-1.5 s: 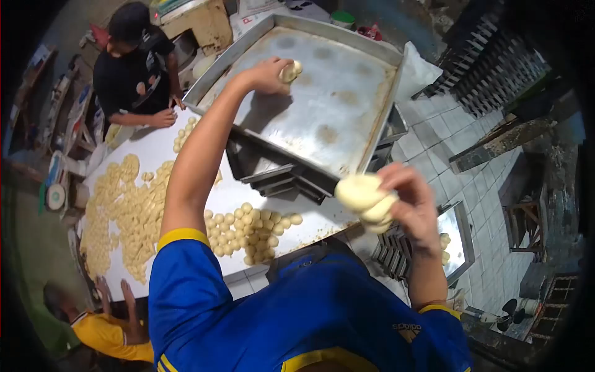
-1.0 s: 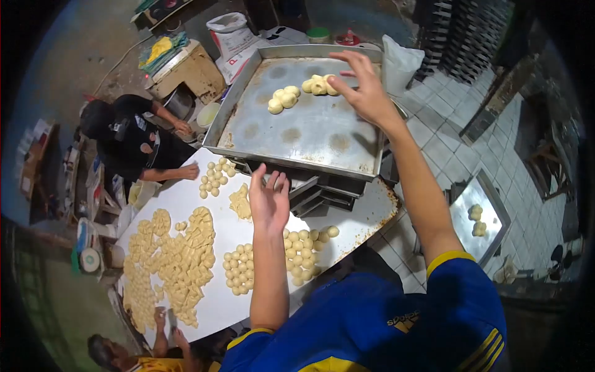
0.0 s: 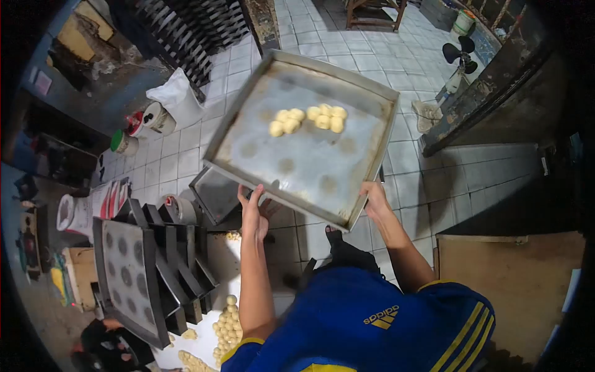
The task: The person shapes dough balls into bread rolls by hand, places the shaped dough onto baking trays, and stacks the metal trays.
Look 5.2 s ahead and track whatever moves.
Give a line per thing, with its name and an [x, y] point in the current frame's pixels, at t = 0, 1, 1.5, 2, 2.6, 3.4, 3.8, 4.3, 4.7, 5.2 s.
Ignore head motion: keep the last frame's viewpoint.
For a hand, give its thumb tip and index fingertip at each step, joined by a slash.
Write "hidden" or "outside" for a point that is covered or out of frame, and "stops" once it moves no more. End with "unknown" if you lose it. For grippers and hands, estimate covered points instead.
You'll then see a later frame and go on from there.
square metal baking tray: [302, 138] [334, 141] [323, 146] [323, 146] [323, 146] [323, 146] [323, 146] [323, 146] [323, 146] hidden
square metal baking tray: [128, 277] [128, 277] [128, 277] [128, 277] [128, 277] [128, 277] [128, 277] [128, 277] [129, 290] [268, 152]
cluster of dough balls: [286, 122] [323, 132] [319, 136] [319, 136] [319, 136] [319, 136] [319, 136] [319, 136] [319, 136] hidden
cluster of dough balls: [326, 117] [346, 132] [342, 138] [342, 138] [342, 138] [342, 138] [342, 138] [342, 138] [342, 138] hidden
cluster of dough balls: hidden hidden [241, 342] [241, 345] [241, 340] outside [117, 294] [120, 302] [120, 294] [252, 145]
cluster of dough balls: hidden hidden [230, 308] [230, 308] [230, 308] [229, 314] [183, 345] [118, 273] [120, 267] [301, 133]
left hand: [258, 193]/[242, 189] [272, 328]/[273, 327] [256, 339]/[238, 340] [252, 338]/[236, 341] [249, 338]/[239, 338] outside [125, 299]/[115, 292] [145, 348]/[140, 346] [161, 345]/[148, 337] [227, 258]/[198, 239]
right hand: [359, 189]/[357, 171] [367, 168]/[372, 169] [290, 233]/[289, 228] [244, 282]/[241, 279] [234, 316]/[226, 316] [227, 320]/[224, 319] [176, 354]/[169, 349] [120, 290]/[110, 277] [158, 315]/[165, 306] [316, 203]/[317, 204]

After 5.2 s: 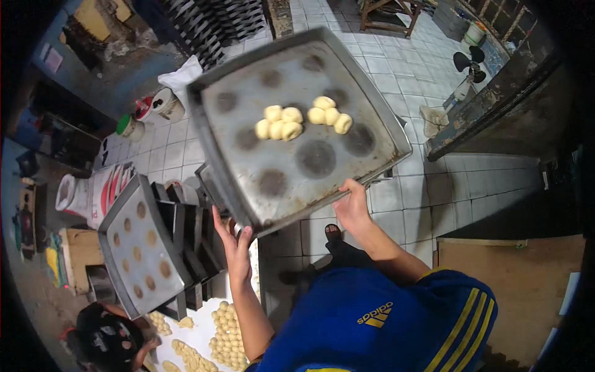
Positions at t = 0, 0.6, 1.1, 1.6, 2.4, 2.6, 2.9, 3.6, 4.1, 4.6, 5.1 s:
square metal baking tray: [296, 130] [343, 126] [313, 155] stops
cluster of dough balls: [280, 123] [336, 127] [332, 131] stops
cluster of dough balls: [329, 114] [363, 132] stops
cluster of dough balls: hidden hidden [231, 367] outside outside outside [156, 348] [134, 272] stops
cluster of dough balls: hidden hidden hidden [234, 311] [232, 313] [231, 312] [224, 324] [142, 254] stops
left hand: [247, 232]/[216, 213] [277, 296]/[272, 292] [258, 345]/[249, 347] [242, 368]/[228, 368] outside outside [165, 349]/[157, 348] [135, 320]/[125, 319] [199, 354]/[195, 353] [186, 349]/[183, 347] outside
right hand: [339, 183]/[339, 184] [358, 163]/[356, 164] [325, 215]/[331, 220] [258, 280]/[261, 279] [239, 319]/[227, 326] [237, 319]/[230, 324] [219, 330]/[215, 329] [146, 268]/[132, 257] [191, 286]/[197, 285] [226, 313]/[215, 305] [216, 318]/[210, 313]

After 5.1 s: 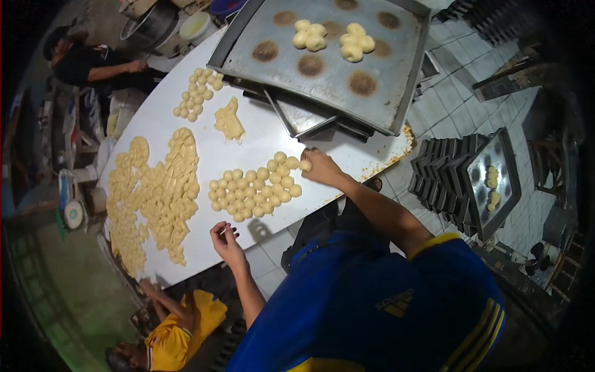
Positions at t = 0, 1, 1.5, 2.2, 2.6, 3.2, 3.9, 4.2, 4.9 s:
square metal baking tray: [324, 54] [378, 44] [518, 184] [500, 188] [500, 175] stops
cluster of dough balls: [310, 35] [348, 36] [524, 171] [504, 177] stops
cluster of dough balls: [356, 42] [396, 51] [521, 201] [499, 197] stops
single dough ball: [306, 165] [391, 28] [535, 188] [509, 189] [505, 186] stops
cluster of dough balls: hidden hidden hidden hidden hidden [235, 216] [223, 240] [210, 244] [306, 42]
cluster of dough balls: hidden hidden hidden hidden hidden [283, 190] [275, 191] [275, 191] [351, 42]
left hand: [228, 225]/[225, 222] [355, 109]/[360, 101] [504, 192]/[493, 166] [403, 199]/[393, 192] [360, 229]/[350, 220] [248, 224]/[234, 211] [228, 243]/[222, 239] [216, 249]/[209, 250] [298, 73]/[277, 39]
right hand: [305, 171]/[305, 160] [472, 138]/[472, 122] [505, 237]/[509, 230] [493, 222]/[489, 220] [486, 224]/[477, 230] [373, 196]/[374, 195] [287, 197]/[272, 201] [282, 200]/[273, 201] [354, 55]/[349, 33]

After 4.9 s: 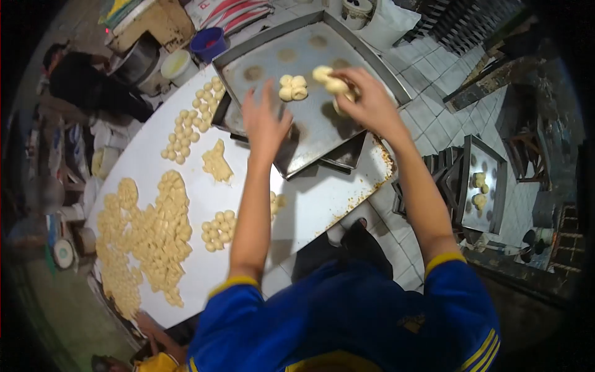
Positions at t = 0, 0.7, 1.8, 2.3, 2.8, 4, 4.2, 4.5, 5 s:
square metal baking tray: [311, 88] [388, 106] [484, 193] [488, 186] stops
square metal baking tray: hidden [289, 87] [289, 87] [289, 87] [289, 87] [289, 87] [289, 87] [300, 95] [439, 125]
cluster of dough balls: [293, 87] [394, 102] [487, 181] stops
cluster of dough balls: [335, 86] [415, 91] [491, 197] stops
cluster of dough balls: hidden hidden hidden [252, 245] [249, 234] [282, 91] [284, 91] [285, 93] [434, 118]
cluster of dough balls: hidden hidden hidden [269, 204] [269, 204] [337, 139] [315, 82] [318, 88] [453, 123]
left hand: [286, 117]/[267, 85] [370, 197]/[348, 161] [345, 250]/[340, 243] [266, 257]/[248, 245] [262, 237]/[251, 233] [288, 105]/[280, 84] [291, 146]/[263, 133] [291, 138]/[288, 139] [407, 180]/[406, 173]
right hand: [339, 100]/[333, 79] [474, 194]/[452, 173] [480, 224]/[474, 222] [425, 200]/[420, 207] [312, 222]/[312, 220] [345, 147]/[339, 130] [320, 93]/[320, 76] [335, 106]/[345, 78] [486, 182]/[475, 170]

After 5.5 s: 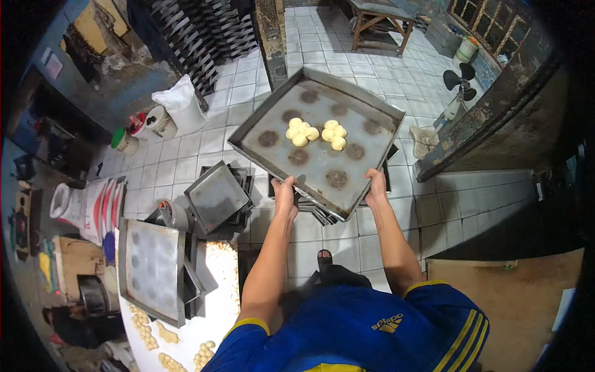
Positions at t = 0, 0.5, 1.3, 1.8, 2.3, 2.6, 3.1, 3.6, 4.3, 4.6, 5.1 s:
square metal baking tray: [316, 139] [319, 141] [220, 205] [220, 205] [220, 205] [220, 205] [220, 205] [220, 205] [220, 205] hidden hidden
square metal baking tray: [152, 268] [152, 268] [152, 268] [152, 268] [152, 268] [152, 268] [152, 268] [152, 268] [175, 231] [283, 154] [320, 136]
cluster of dough balls: hidden hidden outside outside outside outside [128, 304] [144, 278] [158, 234] [267, 141] [315, 128]
cluster of dough balls: hidden hidden [204, 352] [204, 352] [203, 356] [208, 356] [198, 334] [149, 255] [180, 212] [316, 145] [352, 136]
left hand: [294, 179]/[285, 173] [288, 185]/[275, 177] outside outside outside outside [132, 307]/[126, 303] [155, 311]/[140, 313] [170, 309]/[156, 292] [183, 242]/[163, 216] [225, 299]/[219, 292]
right hand: [365, 173]/[364, 161] [371, 169]/[376, 166] [181, 308]/[175, 300] [184, 353]/[181, 350] [209, 362]/[196, 363] [209, 360]/[205, 361] [186, 338]/[187, 335] [145, 261]/[142, 255] [206, 267]/[211, 259] [303, 211]/[301, 206] [343, 177]/[336, 177]

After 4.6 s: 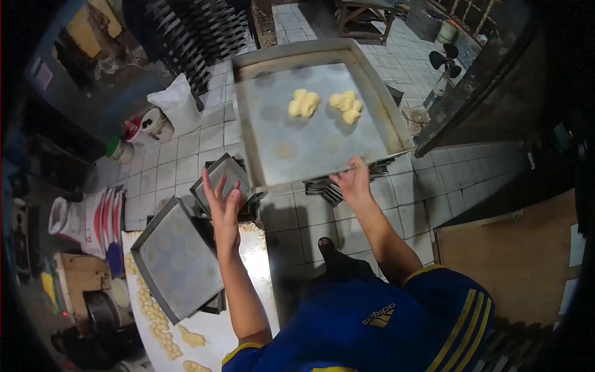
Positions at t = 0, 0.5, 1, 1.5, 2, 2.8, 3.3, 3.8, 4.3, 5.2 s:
square metal baking tray: [316, 116] [339, 107] [340, 98] stops
square metal baking tray: [178, 259] [178, 259] [178, 259] [178, 259] [178, 259] [178, 259] [178, 259] [178, 259] [184, 262] [196, 208]
cluster of dough balls: [303, 103] [334, 99] stops
cluster of dough balls: [346, 105] [367, 105] stops
cluster of dough balls: hidden hidden [237, 366] [231, 364] outside outside [198, 361] [173, 279] [182, 280] [183, 247]
cluster of dough balls: hidden hidden [232, 364] [232, 364] [232, 366] [186, 350] [175, 316] [176, 258] [183, 256] [189, 192]
left hand: [238, 194]/[208, 174] [263, 278]/[253, 273] [254, 364]/[242, 369] [238, 360]/[229, 361] outside outside [202, 362]/[196, 361] [179, 280]/[172, 278] [208, 289]/[210, 298] [227, 306]/[218, 295]
right hand: [347, 160]/[342, 157] [366, 137]/[359, 140] [310, 164]/[306, 166] [221, 284]/[221, 285] outside [182, 361]/[178, 360] [163, 335]/[161, 329] [166, 268]/[155, 257] [202, 220]/[199, 211] [373, 245]/[371, 243]

